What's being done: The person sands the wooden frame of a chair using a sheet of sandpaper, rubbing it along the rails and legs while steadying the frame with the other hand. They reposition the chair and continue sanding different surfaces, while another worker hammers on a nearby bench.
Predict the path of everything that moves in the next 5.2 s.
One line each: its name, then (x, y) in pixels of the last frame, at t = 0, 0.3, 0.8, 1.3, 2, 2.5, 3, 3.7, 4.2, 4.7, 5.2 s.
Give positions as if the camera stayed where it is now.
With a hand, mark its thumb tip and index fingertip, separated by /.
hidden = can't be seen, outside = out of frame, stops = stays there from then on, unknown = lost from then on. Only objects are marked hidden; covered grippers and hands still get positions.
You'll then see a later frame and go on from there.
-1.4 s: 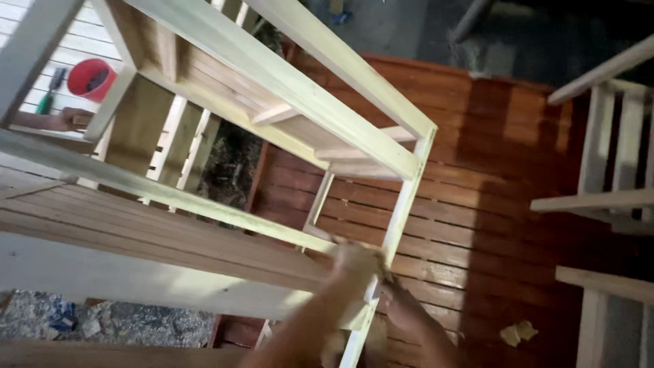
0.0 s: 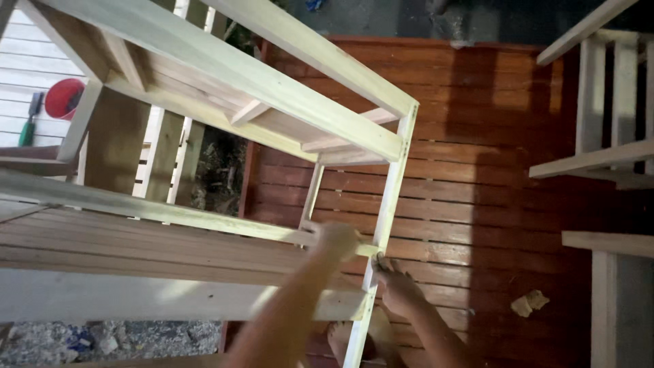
gray sandpaper sheet: (349, 239) (360, 241) (229, 208) (360, 240) (260, 221) (316, 232) (299, 217) (271, 192) (307, 218) (225, 210) (117, 193)
left hand: (352, 245)/(358, 243) (362, 246)/(360, 244) (241, 225)/(246, 214) (360, 245)/(363, 237) (264, 235)/(269, 231) (313, 243)/(316, 238) (286, 236)/(290, 233) (251, 196)/(253, 194) (129, 225)/(115, 215) (121, 214)/(113, 225) (130, 226)/(128, 227)
right hand: (386, 289)/(375, 261) (385, 287)/(372, 258) (392, 283)/(371, 257) (395, 287)/(376, 257) (392, 288)/(372, 261) (389, 286)/(375, 258) (378, 266)/(366, 245) (288, 228)/(296, 192) (316, 217)/(321, 221) (229, 209)/(219, 191) (98, 176)/(93, 158)

